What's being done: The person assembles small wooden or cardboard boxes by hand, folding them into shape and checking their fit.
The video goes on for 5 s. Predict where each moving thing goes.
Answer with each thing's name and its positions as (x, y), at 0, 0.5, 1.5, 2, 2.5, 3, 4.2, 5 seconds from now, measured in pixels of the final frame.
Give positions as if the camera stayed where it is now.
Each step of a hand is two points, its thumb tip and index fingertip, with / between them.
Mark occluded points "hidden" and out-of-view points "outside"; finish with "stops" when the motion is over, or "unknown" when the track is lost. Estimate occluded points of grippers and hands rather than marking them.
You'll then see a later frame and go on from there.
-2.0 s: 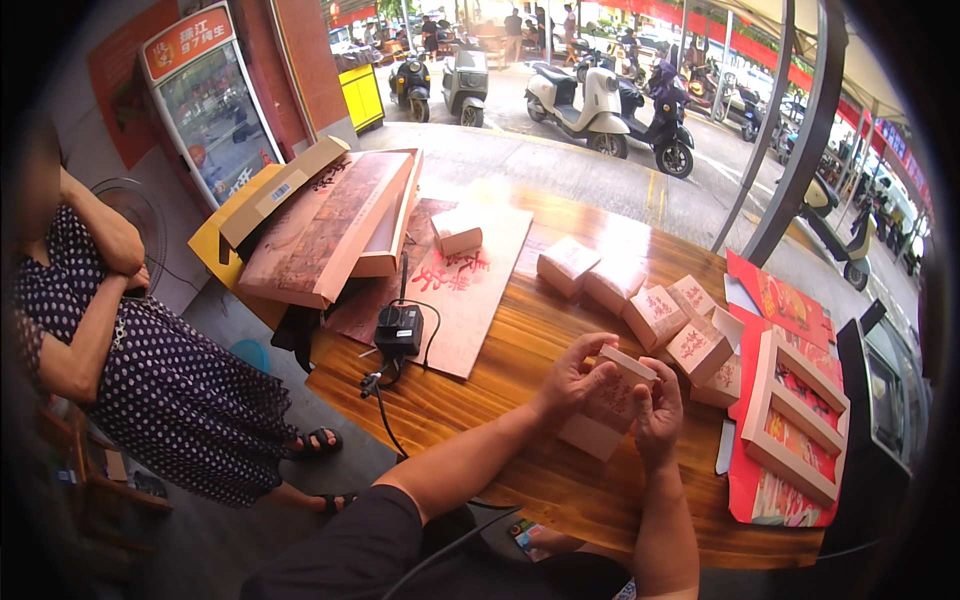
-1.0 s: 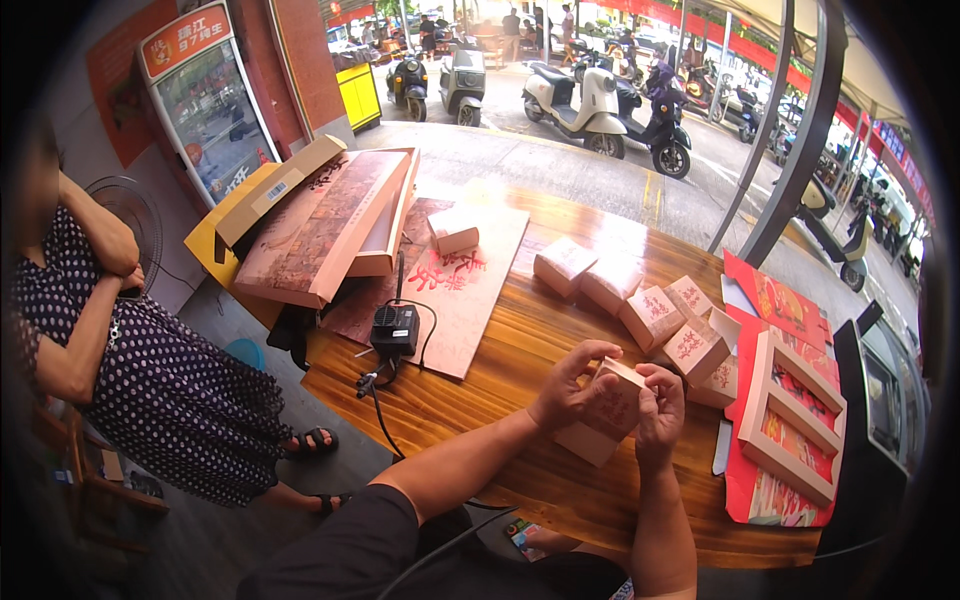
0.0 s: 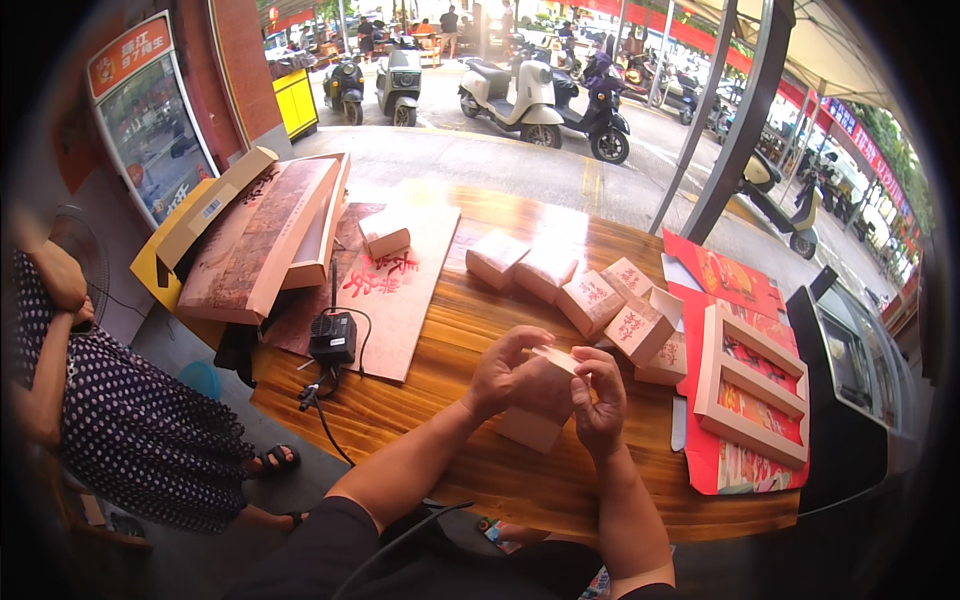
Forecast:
small tan cardboard box with red characters: (546, 391) (551, 391) (546, 393) (543, 392) (553, 388) (564, 393) (584, 390) (577, 347)
left hand: (542, 362)/(548, 341) (547, 372)/(549, 339) (552, 377)/(555, 357) (545, 366)/(547, 353) (552, 364)/(553, 351) (555, 363)/(556, 351) (543, 376)/(580, 343) (551, 371)/(553, 331)
right hand: (576, 381)/(579, 372) (577, 386)/(582, 377) (574, 386)/(580, 380) (696, 332)/(747, 274) outside outside (609, 361)/(592, 357) (589, 370)/(597, 339)

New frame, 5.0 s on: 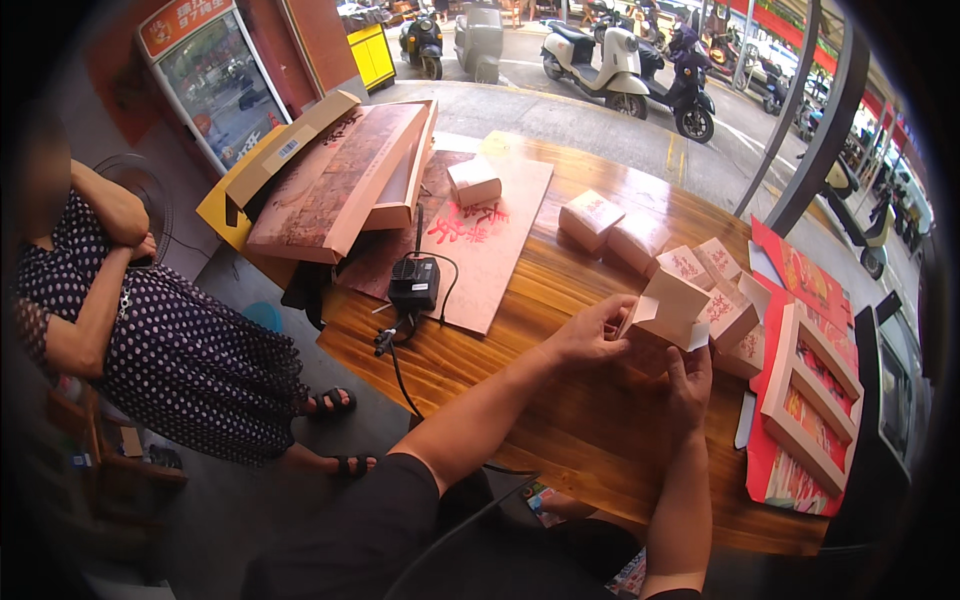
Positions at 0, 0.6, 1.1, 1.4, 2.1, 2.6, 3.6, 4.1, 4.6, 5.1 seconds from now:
small tan cardboard box with red characters: (663, 327) (645, 343) (644, 348) (644, 344) (644, 349) (645, 354) (643, 354) (641, 355) (644, 355) (658, 341)
left hand: (635, 349)/(641, 307) (635, 336)/(636, 320) (634, 328)/(638, 324) (631, 324)/(630, 306) (639, 341)/(636, 325) (639, 344)/(638, 330) (641, 357)/(644, 330) (642, 351)/(645, 325) (638, 340)/(643, 318) (636, 329)/(640, 306)
right hand: (672, 353)/(682, 322) (667, 357)/(694, 322) (654, 362)/(648, 339) (651, 363)/(643, 347) (671, 357)/(685, 339) (669, 355)/(678, 337) (669, 355)/(674, 336) (656, 360)/(667, 339) (634, 374)/(669, 323) (683, 355)/(701, 319)

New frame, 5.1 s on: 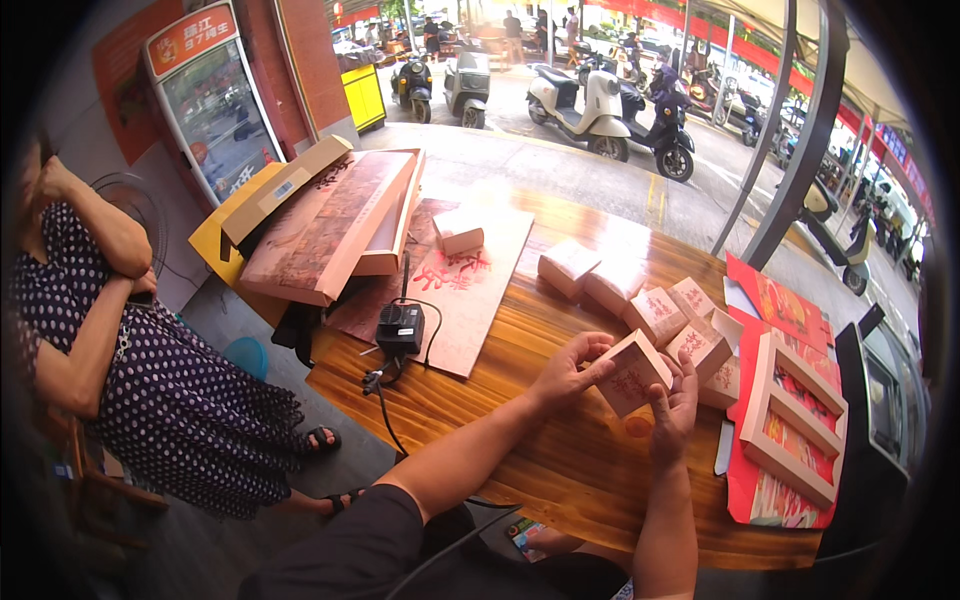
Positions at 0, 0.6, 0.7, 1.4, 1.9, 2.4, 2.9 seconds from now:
small tan cardboard box with red characters: (631, 374) (626, 365) (626, 363) (633, 360) (641, 363) (630, 363) (643, 357)
left hand: (610, 363)/(613, 342) (605, 352)/(613, 335) (603, 350)/(611, 336) (602, 350)/(608, 342) (606, 359)/(609, 329) (593, 349)/(594, 320) (588, 346)/(599, 320)
right hand: (655, 385)/(673, 351) (631, 393)/(642, 367) (631, 390)/(644, 366) (650, 382)/(665, 370) (664, 381)/(673, 368) (630, 398)/(653, 368) (663, 383)/(663, 371)

